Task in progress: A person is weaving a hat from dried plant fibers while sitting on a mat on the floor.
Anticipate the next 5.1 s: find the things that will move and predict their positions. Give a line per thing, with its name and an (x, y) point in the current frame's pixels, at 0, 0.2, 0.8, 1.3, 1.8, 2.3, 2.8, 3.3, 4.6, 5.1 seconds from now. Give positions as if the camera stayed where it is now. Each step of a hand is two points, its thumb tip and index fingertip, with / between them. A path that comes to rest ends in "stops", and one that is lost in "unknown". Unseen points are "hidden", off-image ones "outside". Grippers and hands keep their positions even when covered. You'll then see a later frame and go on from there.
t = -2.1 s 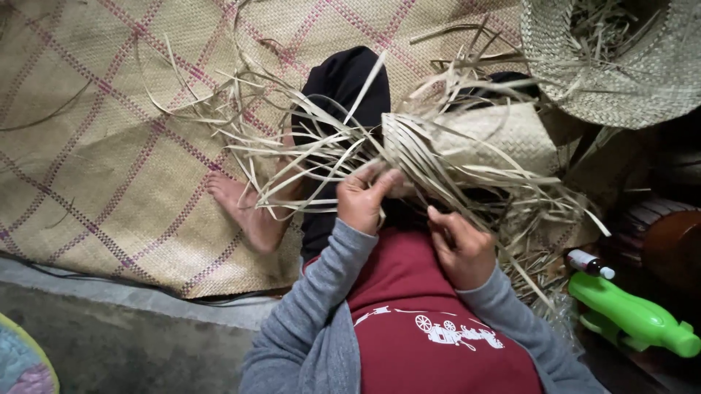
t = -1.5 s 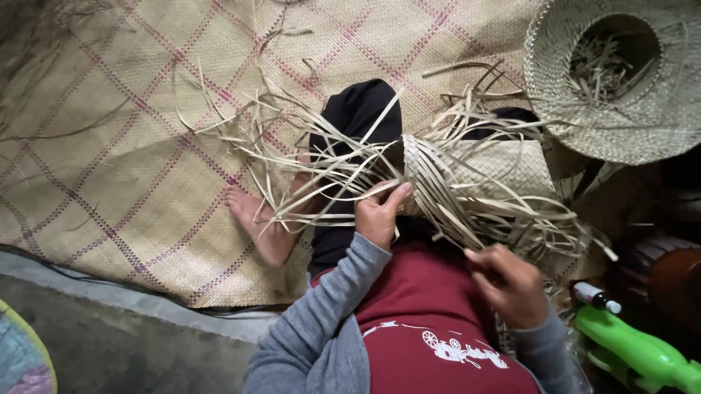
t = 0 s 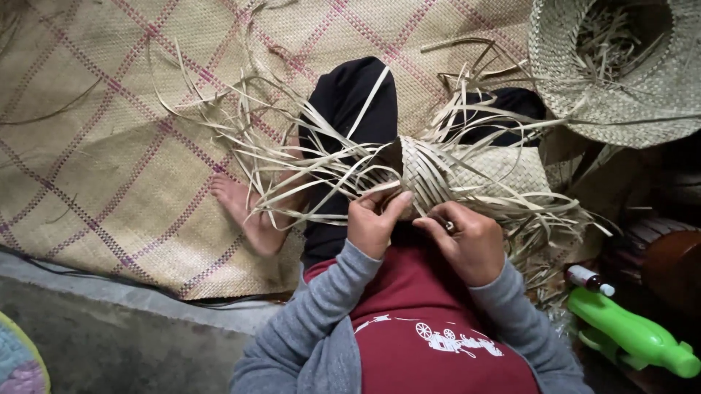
small metal weaving tool: (449, 225) (439, 236) (481, 273) (492, 282) (494, 287) (495, 288) (478, 266) (455, 235) hidden hidden
left hand: (416, 198)/(409, 191) (410, 190)/(404, 188) (401, 190)/(399, 186) (402, 190)/(400, 181) (402, 191)/(401, 181) (402, 191)/(400, 181) (399, 186)/(404, 204) (395, 186)/(408, 190) (418, 209)/(411, 189) (401, 190)/(411, 184)
right hand: (420, 220)/(429, 219) (418, 232)/(426, 234) (463, 270)/(474, 274) (480, 280)/(489, 288) (480, 285)/(489, 294) (479, 288)/(491, 295) (479, 268)/(485, 260) (423, 224)/(433, 220) (458, 219)/(459, 189) (463, 245)/(449, 228)

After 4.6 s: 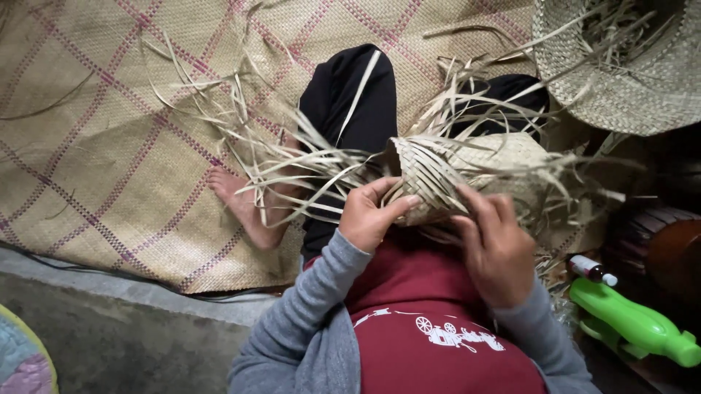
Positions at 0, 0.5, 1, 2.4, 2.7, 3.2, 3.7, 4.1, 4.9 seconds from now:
partly woven straw hat with loose strands: (466, 175) (468, 178) (469, 175) (469, 178) (472, 178) (475, 175) (473, 171) (475, 171) (480, 171)
left hand: (416, 202)/(409, 181) (398, 183)/(409, 175) (413, 191)/(413, 184) (409, 199)/(417, 192) (405, 205)/(410, 191) (407, 197)/(410, 186) (407, 196)/(409, 190) (411, 203)/(416, 201) (411, 211)/(418, 220)
right hand: (456, 213)/(457, 182) (461, 239)/(448, 222) (464, 243)/(444, 223) (461, 250)/(441, 216) (460, 247)/(437, 213) (452, 227)/(433, 215) (449, 222)/(433, 215) (440, 222)/(436, 217) (434, 213)/(435, 208)

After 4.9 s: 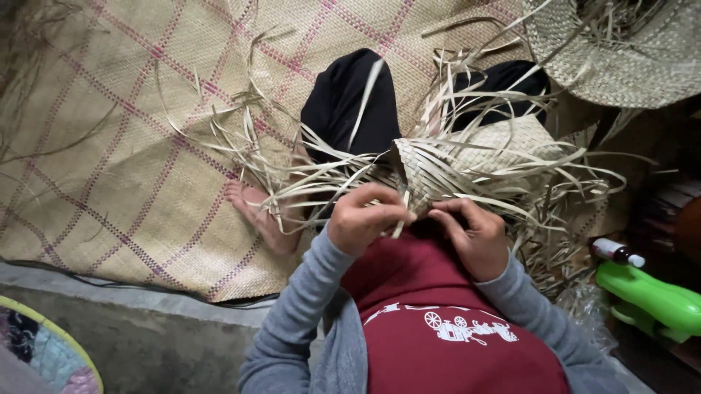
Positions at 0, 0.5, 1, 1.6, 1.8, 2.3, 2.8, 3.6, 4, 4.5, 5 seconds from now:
partly woven straw hat with loose strands: (471, 164) (484, 164) (484, 161) (485, 157) (483, 160) (473, 159) (473, 161) (478, 161) (481, 164) (479, 163) (478, 156)
left hand: (401, 210)/(410, 219) (299, 335)/(291, 334) (323, 245)/(322, 250) (421, 226)/(422, 222) (432, 225)/(431, 223) (404, 199)/(404, 196) (404, 197)/(404, 191) (420, 202)/(409, 192) (416, 203)/(410, 199) (410, 197)/(406, 186) (411, 222)/(408, 197)
right hand: (432, 210)/(431, 206) (434, 208)/(434, 200) (437, 208)/(436, 202) (441, 208)/(438, 209) (438, 210)/(438, 219) (430, 215)/(434, 203) (434, 216)/(432, 207) (435, 215)/(434, 211) (438, 218)/(436, 213) (438, 222)/(433, 208) (437, 214)/(436, 201)

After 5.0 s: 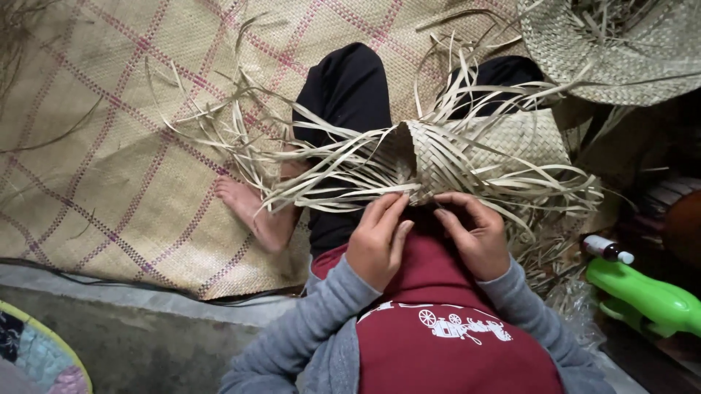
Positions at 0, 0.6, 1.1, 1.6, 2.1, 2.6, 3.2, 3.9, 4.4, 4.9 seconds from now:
partly woven straw hat with loose strands: (478, 154) (473, 152) (465, 152) (467, 152) (466, 147) (467, 151) (460, 150) (462, 146) (471, 163) (460, 166)
left hand: (410, 220)/(408, 194) (422, 193)/(408, 183) (412, 182)/(406, 181) (408, 178)/(400, 176) (414, 184)/(408, 182) (411, 181)/(406, 180) (397, 175)/(392, 170) (396, 172)/(393, 166) (416, 188)/(404, 175) (370, 197)/(379, 202)
right hand: (435, 212)/(434, 199) (425, 211)/(425, 197) (425, 212)/(412, 192) (430, 214)/(417, 194) (429, 212)/(422, 199) (436, 216)/(426, 206) (493, 255)/(476, 235) (615, 362)/(596, 351) (460, 234)/(464, 224) (424, 214)/(426, 203)

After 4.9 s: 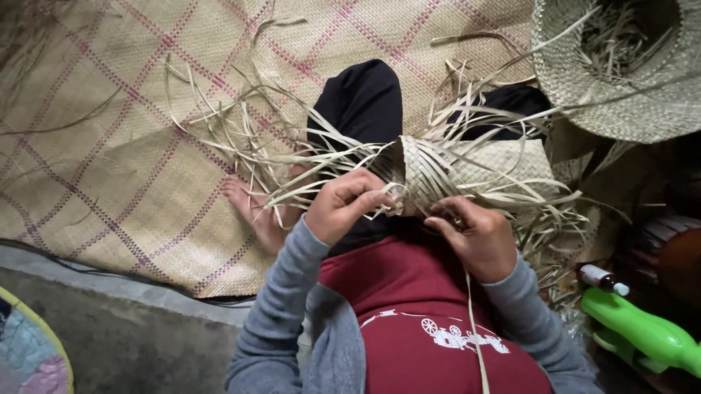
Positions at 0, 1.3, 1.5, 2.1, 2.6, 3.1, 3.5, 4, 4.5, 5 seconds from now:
partly woven straw hat with loose strands: (471, 175) (470, 163) (469, 160) (469, 153) (465, 171) (447, 165) (440, 155) (438, 153) (455, 156) (477, 147)
small metal weaving tool: (457, 220) (457, 214) (456, 213) (459, 210) (447, 221) (427, 209) (417, 193) (430, 191) (444, 189) (458, 187)
left hand: (382, 197)/(390, 203) (396, 229)/(400, 230) (391, 228)/(381, 225) (397, 207)/(387, 202) (395, 169)/(395, 167) (372, 162)/(363, 162) (382, 161)/(376, 151) (380, 152)/(375, 148) (393, 151)/(389, 146) (422, 157)/(415, 153)
right hand: (432, 220)/(435, 209) (440, 217)/(435, 209) (441, 216)/(435, 210) (440, 215)/(434, 210) (431, 221)/(422, 216) (415, 212)/(403, 210) (407, 197)/(395, 192) (418, 219)/(407, 217) (467, 245)/(461, 234) (438, 181)/(447, 176)

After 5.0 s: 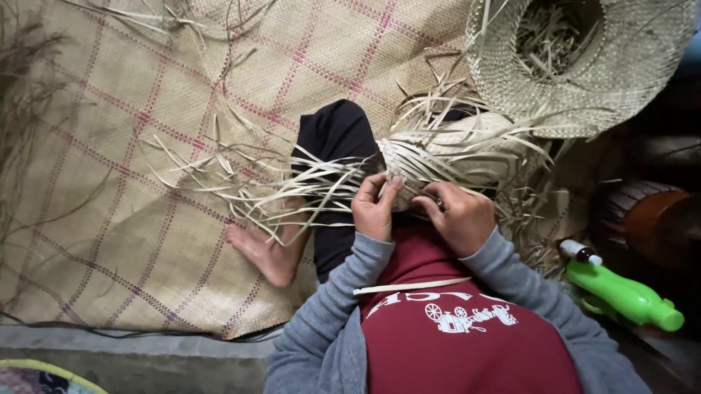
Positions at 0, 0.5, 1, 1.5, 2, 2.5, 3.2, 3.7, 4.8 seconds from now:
partly woven straw hat with loose strands: (447, 161) (450, 160) (447, 165) (444, 167) (444, 166) (443, 168) (448, 171) (446, 170) (447, 178)
small metal weaving tool: (437, 200) (437, 199) (434, 209) (442, 216) (447, 216) (450, 216) (441, 218) (434, 210) (435, 219)
left hand: (400, 178)/(393, 175) (390, 183)/(393, 181) (398, 189)/(392, 185) (396, 187)/(390, 183) (396, 187)/(387, 180) (394, 185)/(391, 184) (413, 205)/(394, 174) (406, 193)/(398, 180) (400, 190)/(398, 187)
right hand: (418, 198)/(425, 192) (421, 201)/(427, 198) (417, 210)/(423, 207) (425, 217)/(431, 217) (429, 215)/(435, 216) (431, 216)/(437, 216) (419, 213)/(421, 211) (421, 201)/(418, 197) (416, 215)/(422, 214)

